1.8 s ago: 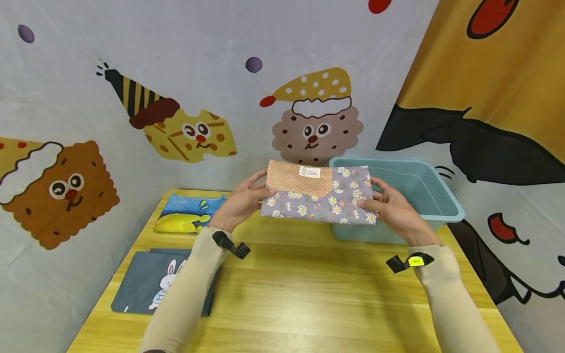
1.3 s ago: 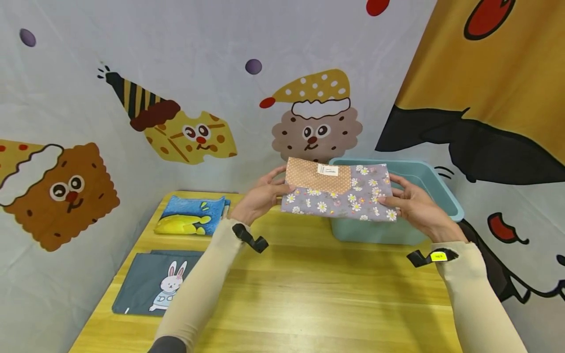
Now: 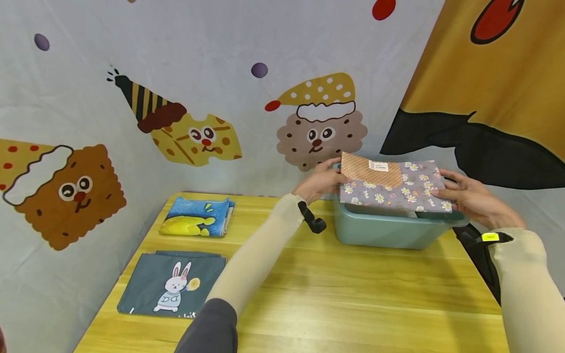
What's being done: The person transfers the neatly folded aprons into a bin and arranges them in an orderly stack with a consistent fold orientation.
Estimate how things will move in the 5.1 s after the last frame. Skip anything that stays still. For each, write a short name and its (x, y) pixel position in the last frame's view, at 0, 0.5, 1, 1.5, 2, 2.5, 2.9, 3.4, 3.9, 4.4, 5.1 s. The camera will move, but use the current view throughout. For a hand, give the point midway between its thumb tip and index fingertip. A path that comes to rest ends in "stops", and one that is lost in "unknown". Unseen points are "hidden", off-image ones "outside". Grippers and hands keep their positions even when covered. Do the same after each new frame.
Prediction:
folded purple floral apron: (393, 184) (404, 182) (394, 211) stops
left hand: (349, 168) (359, 166) (352, 157) (348, 160) (337, 171) unknown
right hand: (437, 179) (444, 175) (456, 174) (443, 172) (416, 177) (393, 184) (371, 192) (348, 197) (329, 201) (309, 210) (272, 233)

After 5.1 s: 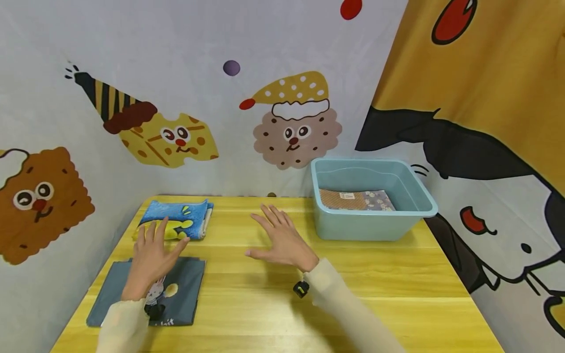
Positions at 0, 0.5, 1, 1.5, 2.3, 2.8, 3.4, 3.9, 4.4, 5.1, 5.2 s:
folded gray rabbit apron: (148, 291) (148, 291) (148, 291) (148, 290) (148, 291) (160, 288) (184, 282) (208, 276) (226, 271) (248, 266) (251, 265)
left hand: (177, 229) (156, 255) (149, 269) (151, 271) (152, 272) (162, 270) (184, 264) (206, 259) (223, 253) (245, 248) (248, 248)
right hand: (250, 233) (218, 256) (191, 283) (180, 299) (182, 300) (193, 297) (217, 291) (240, 286) (257, 280) (279, 274) (282, 273)

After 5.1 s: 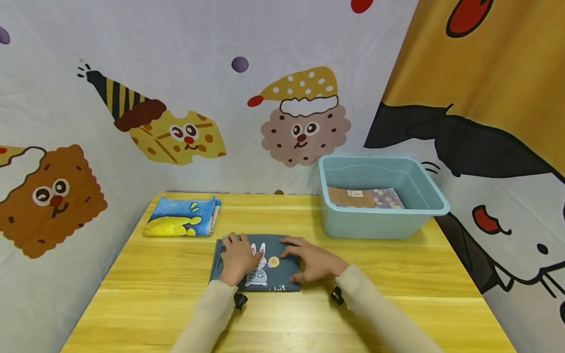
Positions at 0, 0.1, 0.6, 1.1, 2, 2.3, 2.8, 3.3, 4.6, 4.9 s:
folded gray rabbit apron: (256, 263) (259, 262) (270, 261) (271, 261) (270, 261) (271, 262) (271, 261) (272, 262) (273, 249) (273, 246)
left hand: (253, 245) (256, 245) (266, 245) (258, 242) (234, 242) (234, 247) (234, 249) (234, 252) (233, 237) (232, 232)
right hand: (286, 271) (289, 271) (301, 269) (296, 258) (311, 237) (309, 239) (309, 239) (311, 248) (314, 237) (317, 233)

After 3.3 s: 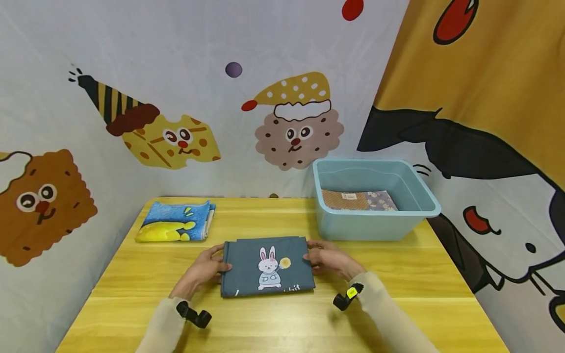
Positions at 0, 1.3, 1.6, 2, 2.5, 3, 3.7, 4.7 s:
folded gray rabbit apron: (267, 266) (268, 252) (269, 249) (275, 244) (290, 231) (312, 222) (338, 204) (372, 184)
left hand: (229, 256) (228, 241) (227, 236) (230, 230) (245, 216) (264, 203) (294, 184) (322, 167)
right hand: (307, 251) (309, 240) (312, 235) (321, 228) (337, 217) (358, 207) (389, 190) (410, 174)

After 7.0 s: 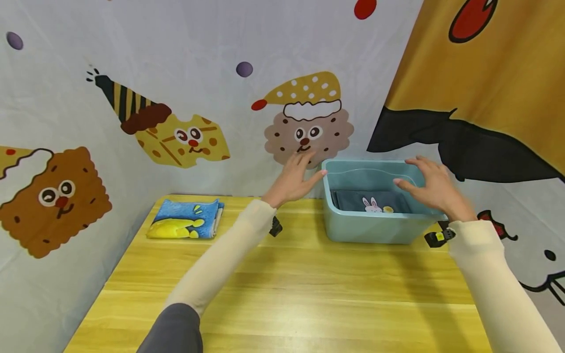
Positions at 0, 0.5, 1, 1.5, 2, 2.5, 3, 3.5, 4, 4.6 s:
left hand: (322, 161) (310, 173) unknown
right hand: (405, 170) (386, 177) (366, 184) (347, 190) (327, 196) (303, 202) (278, 208) unknown

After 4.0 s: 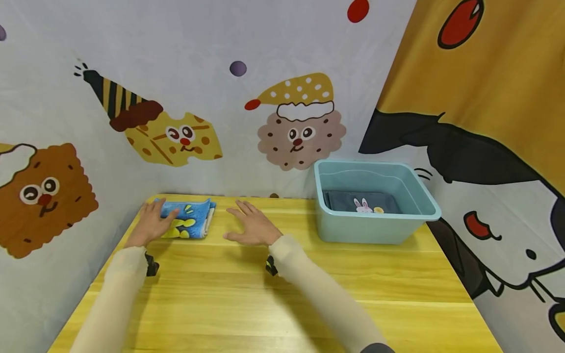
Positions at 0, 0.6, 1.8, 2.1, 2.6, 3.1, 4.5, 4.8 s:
folded blue and yellow apron: (177, 220) (178, 219) (183, 222) (187, 224) (196, 227) (204, 231) (233, 240) (242, 243)
left hand: (171, 204) (174, 213) (180, 220) (185, 222) (195, 226) (203, 229) (236, 244) (245, 248)
right hand: (226, 223) (201, 240) (195, 251) (200, 253) unknown

